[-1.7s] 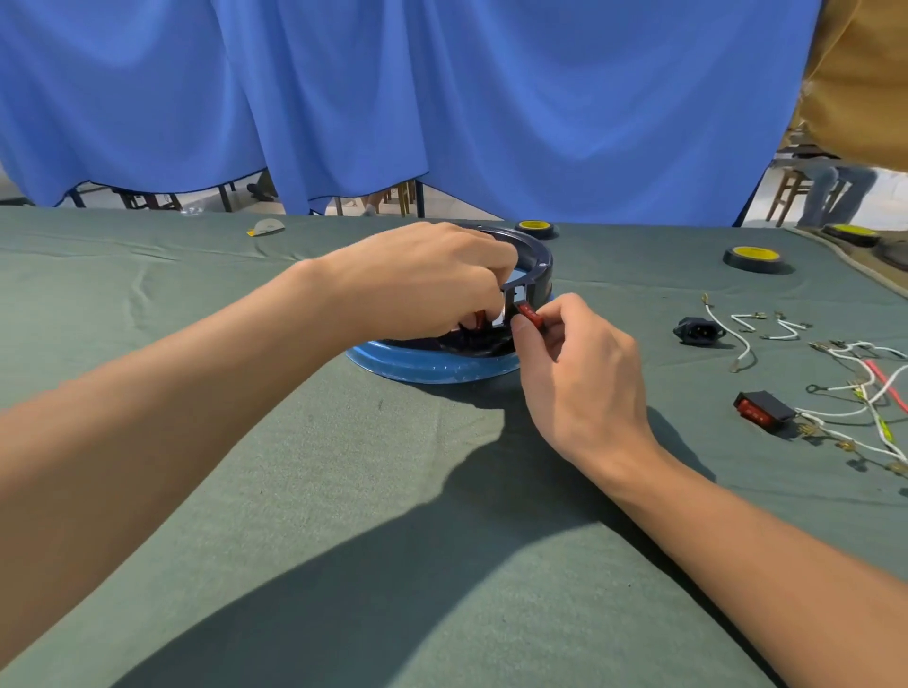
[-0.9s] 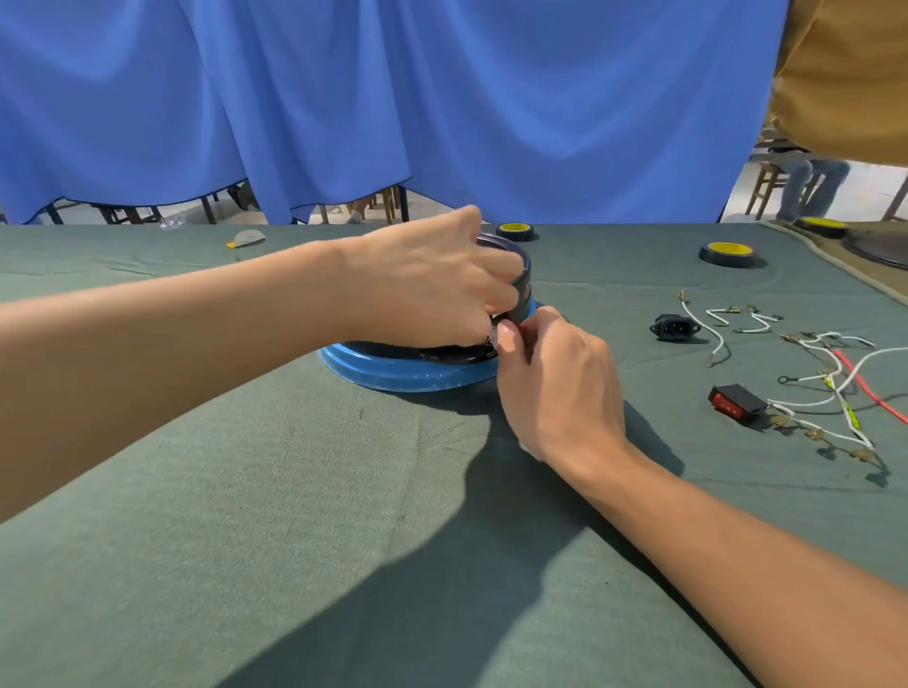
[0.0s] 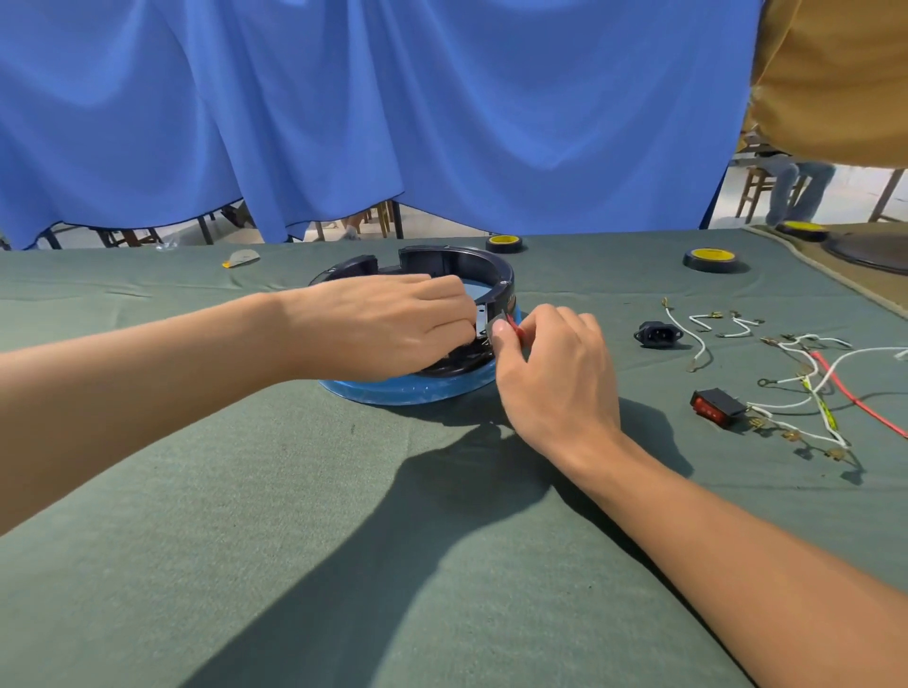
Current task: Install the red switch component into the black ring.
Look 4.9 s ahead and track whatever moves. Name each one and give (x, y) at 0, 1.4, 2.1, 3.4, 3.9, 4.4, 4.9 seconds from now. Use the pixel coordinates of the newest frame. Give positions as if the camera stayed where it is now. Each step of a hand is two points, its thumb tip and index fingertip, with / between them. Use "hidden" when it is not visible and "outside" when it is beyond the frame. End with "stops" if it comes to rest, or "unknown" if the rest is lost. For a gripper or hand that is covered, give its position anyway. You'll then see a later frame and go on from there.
black ring housing with blue base: (416, 321) (417, 319) (410, 323) (400, 321) stops
red rocker switch: (515, 331) (499, 321) (488, 313) (475, 325) (474, 333) (469, 335) (466, 331)
left hand: (454, 321)/(454, 334) (463, 343)/(435, 353) (466, 337)/(457, 330) (447, 321)/(439, 318) (449, 333)/(434, 313) (446, 346)/(445, 303) (432, 347)/(445, 304)
right hand: (504, 315)/(522, 349) (501, 313)/(508, 345) (489, 303)/(489, 329) (478, 313)/(470, 330) (461, 338)/(468, 336) (460, 343)/(461, 321) (461, 334)/(465, 319)

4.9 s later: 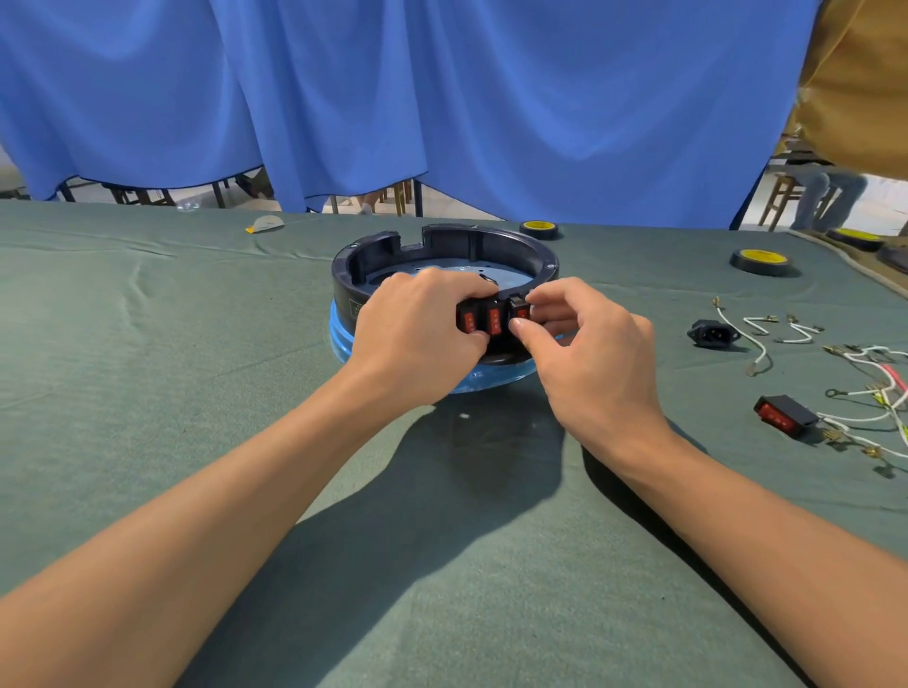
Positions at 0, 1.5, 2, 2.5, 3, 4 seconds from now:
black ring housing with blue base: (445, 298) (465, 307) (462, 310) (466, 305) stops
left hand: (482, 326)/(497, 281) (510, 297)/(503, 302) (497, 289)/(496, 296) (461, 285)/(447, 320) (444, 280)/(435, 321) (522, 310)/(541, 292)
right hand: (515, 314)/(521, 299) (524, 337)/(518, 296) (518, 324)/(515, 286) (579, 313)/(575, 296) (536, 321)/(521, 277) (736, 413)/(725, 373)

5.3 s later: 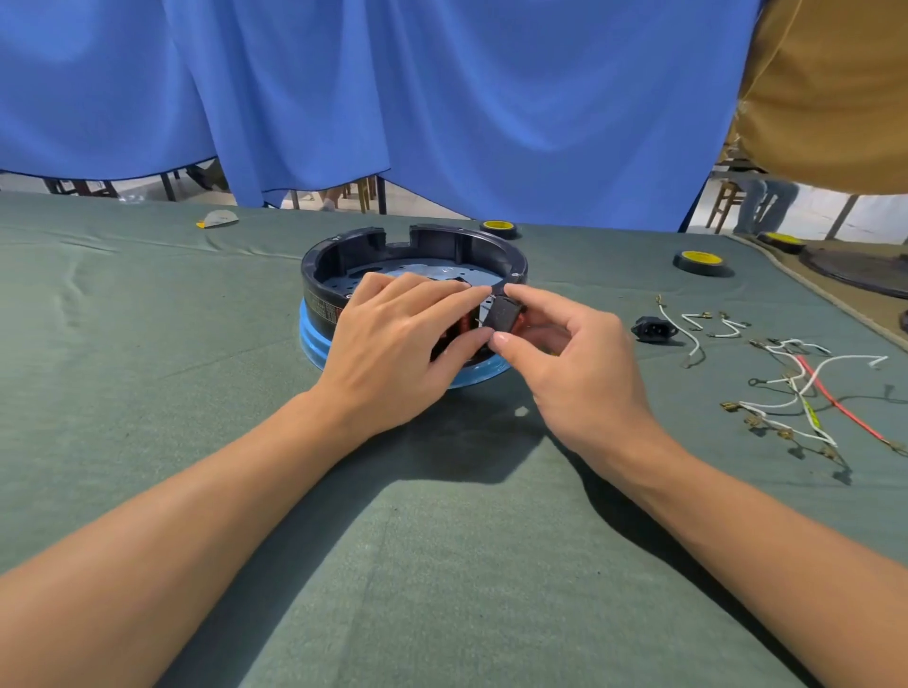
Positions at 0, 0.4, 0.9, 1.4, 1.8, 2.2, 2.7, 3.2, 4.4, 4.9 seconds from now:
left hand: (485, 323)/(479, 286) (479, 320)/(488, 281) (482, 325)/(492, 298) (463, 307)/(457, 294) (466, 295)/(457, 301) (497, 298)/(466, 293) (497, 300)/(466, 285) (497, 309)/(461, 288) (471, 286)/(461, 296) (467, 282)/(458, 302)
right hand: (490, 333)/(497, 281) (492, 327)/(488, 280) (502, 328)/(503, 283) (480, 332)/(506, 329) (468, 327)/(503, 334) (463, 330)/(502, 339) (468, 327)/(496, 336) (502, 307)/(489, 300) (489, 296)/(473, 273) (484, 294)/(468, 286)

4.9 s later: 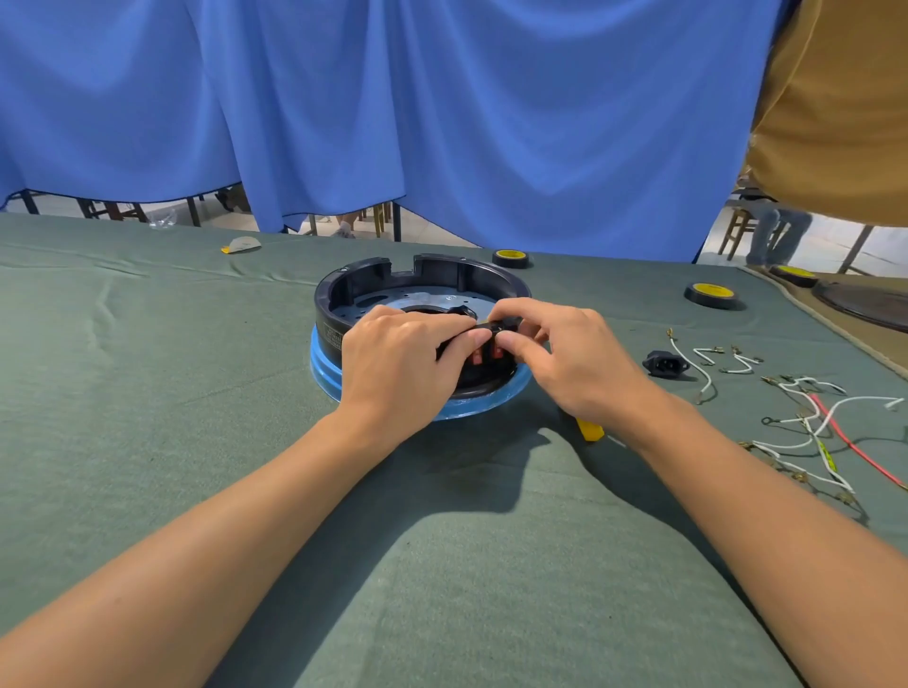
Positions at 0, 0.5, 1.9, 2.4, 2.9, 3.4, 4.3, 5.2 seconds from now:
black ring housing with blue base: (423, 326) (434, 325) (441, 331) (434, 334) (427, 336) stops
red rocker switch: (498, 346) (480, 352) hidden hidden hidden hidden hidden hidden
black power socket: (665, 365) hidden (606, 336) (601, 319) (583, 314) (580, 311) (529, 279) (520, 298)
left hand: (482, 318)/(472, 336) (475, 308)/(459, 344) (506, 321)/(457, 360) (557, 306)/(532, 320) (509, 325)/(471, 349) (568, 315)/(565, 290) (517, 263)/(518, 284) (512, 276)/(517, 291)
right hand: (497, 329)/(482, 321) (642, 346)/(631, 321) (587, 335)/(591, 314) (588, 331)/(592, 291) (573, 320)/(592, 286) (590, 274)/(555, 304) (529, 266)/(533, 275) (513, 271)/(521, 286)

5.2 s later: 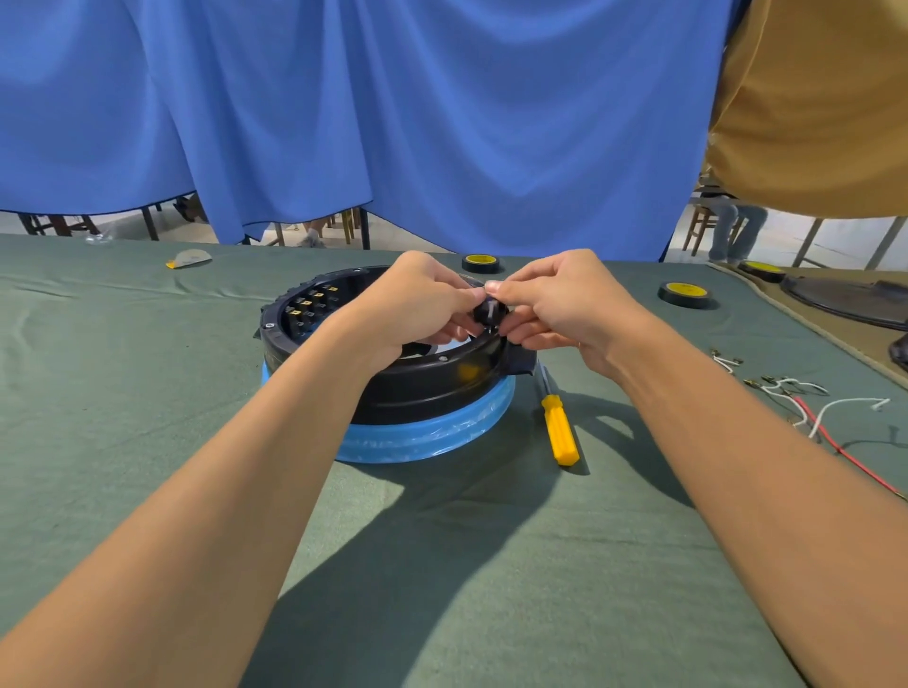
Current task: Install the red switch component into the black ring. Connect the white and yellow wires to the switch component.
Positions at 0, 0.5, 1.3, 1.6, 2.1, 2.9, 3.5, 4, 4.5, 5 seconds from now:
white wire with ring terminal: (812, 397) (812, 397) (812, 397) (812, 397) (812, 397) (748, 368) (615, 316) (628, 395) (648, 430) (646, 442)
white wire with brass connectors: (900, 518) (900, 518) (900, 518) (900, 518) (900, 518) (900, 518) (900, 518) (900, 518) outside outside
left hand: (481, 285)/(488, 300) (483, 302)/(486, 306) (483, 311)/(480, 321) (494, 298)/(484, 303) (512, 340)/(489, 317) (537, 364)/(491, 318) (596, 363)/(600, 320) (563, 383)/(575, 392) (634, 418)/(632, 377) (664, 381)/(639, 383)
right hand: (482, 280)/(491, 296) (480, 292)/(487, 295) (485, 310)/(509, 309) (488, 304)/(510, 316) (601, 372)/(592, 384) (749, 375)/(722, 372) (645, 344)/(644, 302) (740, 421)/(735, 418) (736, 485)/(717, 461) (713, 412)/(701, 395)

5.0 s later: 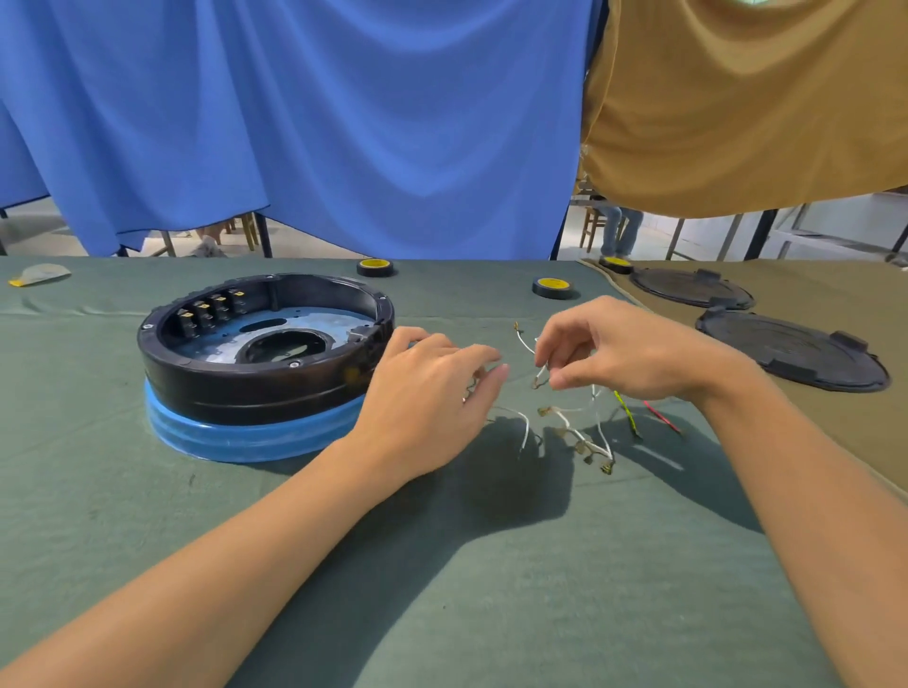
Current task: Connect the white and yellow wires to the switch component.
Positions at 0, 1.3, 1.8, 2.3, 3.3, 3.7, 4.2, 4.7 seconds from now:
black ring housing with blue base: (267, 363) (267, 363) (270, 363) (274, 360) (354, 403) (378, 424) stops
yellow-handled screwdriver: (430, 417) (430, 417) (430, 417) (452, 376) (502, 379) hidden hidden hidden
white wire with brass connectors: (573, 423) (481, 287) (398, 341) (389, 377) (309, 307) (226, 331) (256, 334) (228, 356)
left hand: (499, 361)/(489, 365) (490, 306)/(502, 326) (357, 297)/(320, 354) (345, 348)/(306, 381) (270, 302)/(279, 326) (276, 302)/(290, 311) (272, 317)/(286, 313) (248, 329)/(275, 320)
right hand: (545, 383)/(534, 370) (494, 286)/(495, 280) (427, 344)/(433, 339) (450, 376)/(470, 377) (365, 317)/(377, 340) (284, 352)/(292, 365) (317, 371)/(305, 372) (344, 353)/(340, 361)

